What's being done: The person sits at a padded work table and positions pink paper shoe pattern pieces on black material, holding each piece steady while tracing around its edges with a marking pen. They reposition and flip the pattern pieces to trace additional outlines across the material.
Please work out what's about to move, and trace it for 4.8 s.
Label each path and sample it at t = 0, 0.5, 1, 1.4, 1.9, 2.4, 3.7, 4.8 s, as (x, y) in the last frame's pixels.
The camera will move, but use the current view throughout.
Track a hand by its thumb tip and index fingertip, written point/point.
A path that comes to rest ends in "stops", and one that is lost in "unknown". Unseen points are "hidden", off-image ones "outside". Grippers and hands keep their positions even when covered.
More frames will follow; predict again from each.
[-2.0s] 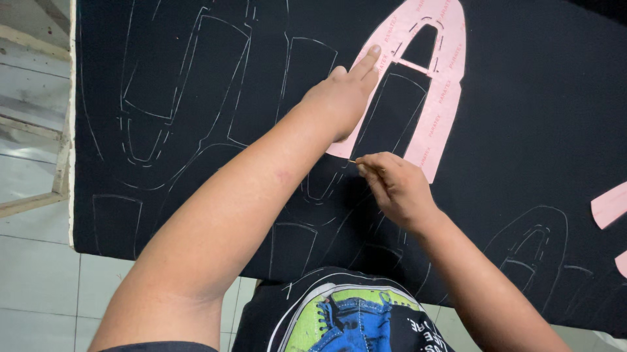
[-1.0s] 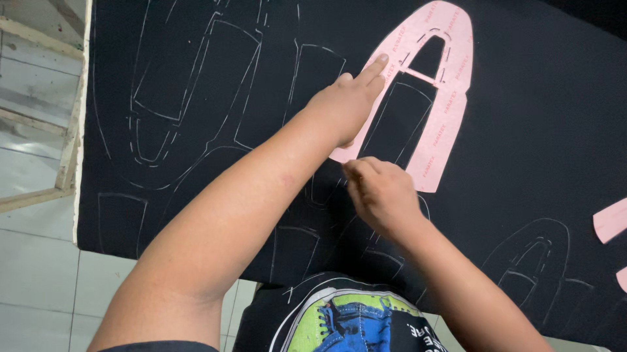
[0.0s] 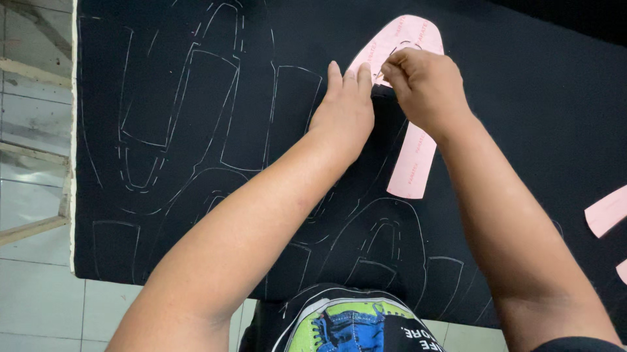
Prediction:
thin gold marking pen: (386, 67) (403, 47) (407, 40) (413, 36) (436, 33) (443, 30) (430, 78) (434, 84)
left hand: (350, 121)/(360, 84) (358, 119)/(387, 74) (358, 121)/(398, 83) (358, 121)/(399, 82) (360, 125)/(398, 82) (358, 122)/(396, 80) (353, 121)/(395, 79) (346, 109)/(363, 77)
right hand: (386, 60)/(388, 58) (405, 31)/(403, 31) (410, 16)/(409, 18) (417, 9)/(415, 10) (438, 9)/(433, 11) (434, 16)/(431, 19) (430, 74)/(435, 76) (434, 77)/(436, 78)

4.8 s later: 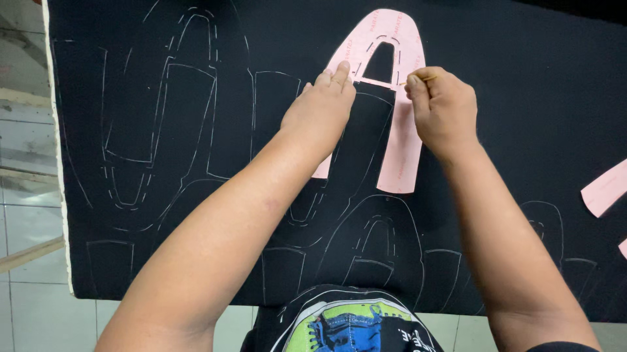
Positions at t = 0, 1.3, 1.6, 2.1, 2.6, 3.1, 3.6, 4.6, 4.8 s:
pink U-shaped paper shoe pattern: (377, 83) (377, 83) (377, 78) (597, 174) (494, 225) (472, 218) (475, 178) (445, 172) (444, 173)
thin gold marking pen: (415, 81) hidden hidden hidden hidden hidden hidden (496, 148) (506, 150)
left hand: (332, 112)/(346, 79) (328, 109)/(350, 73) (323, 144)/(315, 90) (313, 183)/(305, 146) (311, 191)/(293, 155) (316, 194)/(281, 160) (324, 200)/(301, 168) (399, 214)/(390, 171) (401, 214)/(390, 172)
right hand: (414, 75)/(417, 76) (420, 55)/(409, 50) (413, 119)/(425, 115) (595, 248)/(587, 239) (535, 228)/(545, 222) (501, 220)/(506, 211) (518, 166)/(521, 157) (482, 159)/(489, 150) (481, 161)/(498, 145)

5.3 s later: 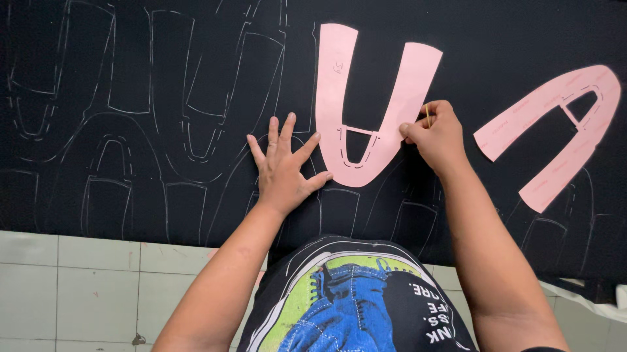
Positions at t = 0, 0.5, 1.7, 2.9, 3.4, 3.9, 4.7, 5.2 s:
thin gold marking pen: (428, 115) (450, 74) (452, 75) (451, 78) (428, 142) (417, 150) (328, 127) (324, 92)
left hand: (331, 178)/(319, 138) (332, 182)/(317, 135) (334, 184)/(318, 141) (334, 186)/(315, 138) (334, 186)/(315, 138) (332, 184)/(315, 136) (354, 160)/(330, 131) (351, 167)/(342, 141)
right hand: (404, 124)/(419, 109) (422, 75)/(442, 39) (428, 89)/(438, 53) (426, 89)/(439, 53) (406, 156)/(419, 130) (401, 156)/(410, 131) (332, 120)/(330, 121) (324, 89)/(326, 90)

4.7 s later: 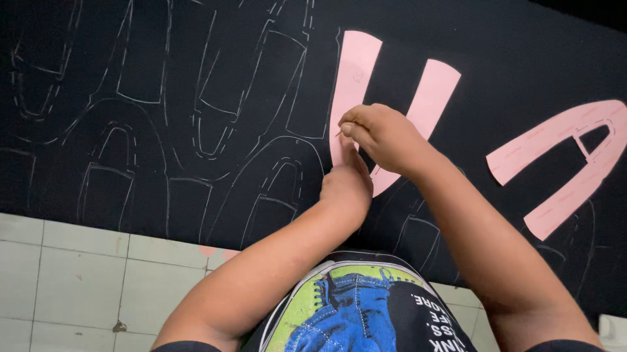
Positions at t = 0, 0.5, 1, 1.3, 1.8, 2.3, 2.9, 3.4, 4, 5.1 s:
thin gold marking pen: (341, 132) (340, 97) (346, 53) (350, 47) (352, 36) (356, 33) (382, 42) (390, 52) (362, 138) (367, 144)
left hand: (360, 167)/(339, 135) (358, 173)/(351, 147) (360, 142)/(357, 133) (360, 129)/(345, 91) (358, 139)/(348, 95) (358, 135)/(357, 91) (349, 146)/(356, 97) (345, 141)/(356, 93) (339, 172)/(354, 97) (345, 164)/(353, 94)
right hand: (346, 126)/(343, 126) (341, 94)/(343, 95) (331, 37)/(336, 37) (333, 32)/(336, 31) (334, 16)/(340, 14) (336, 7)/(342, 4) (378, 30)/(382, 29) (388, 45)/(391, 43) (364, 134)/(366, 132) (374, 145)/(371, 143)

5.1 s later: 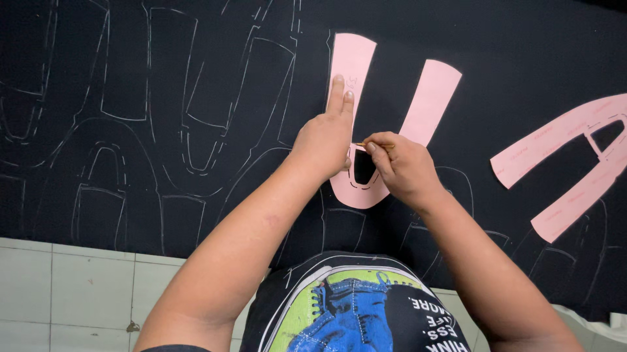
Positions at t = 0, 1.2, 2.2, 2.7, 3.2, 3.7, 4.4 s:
thin gold marking pen: (363, 144) (377, 167) (407, 146) (406, 149) (401, 151) (421, 89) (408, 131)
left hand: (342, 164)/(347, 91) (332, 166)/(344, 88) (338, 162)/(345, 91) (340, 134)/(343, 97) (349, 133)/(346, 97) (354, 139)/(370, 102) (356, 145)/(381, 122)
right hand: (370, 145)/(367, 142) (378, 169)/(381, 167) (408, 145)/(404, 142) (400, 146)/(398, 144) (398, 150)/(399, 148) (422, 91)/(422, 88) (407, 129)/(408, 128)

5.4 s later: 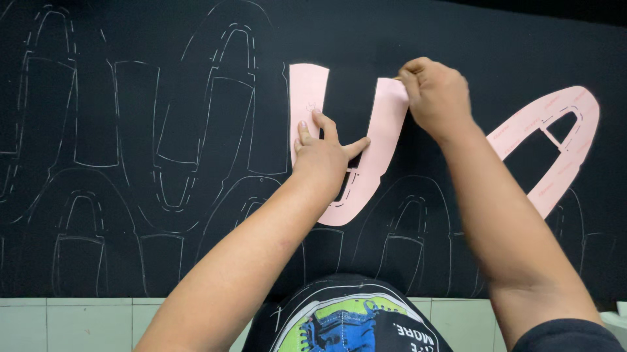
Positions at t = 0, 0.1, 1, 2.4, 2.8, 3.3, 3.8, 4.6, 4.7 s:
thin gold marking pen: (400, 77) (414, 81) (416, 122) (346, 224) (332, 222) (315, 201) (333, 220) (330, 140) (347, 155)
left hand: (328, 169)/(369, 137) (325, 171)/(368, 137) (346, 191)/(369, 134) (353, 187)/(336, 112) (331, 172)/(329, 121) (306, 169)/(322, 122) (309, 149)/(319, 135) (329, 178)/(324, 153) (321, 186)/(321, 163)
right hand: (401, 69)/(402, 71) (412, 70)/(413, 73) (412, 125)/(410, 123) (349, 232)/(349, 225) (337, 232)/(335, 224) (315, 205)/(315, 200) (334, 227)/(336, 220) (336, 144)/(334, 140) (356, 152)/(353, 147)

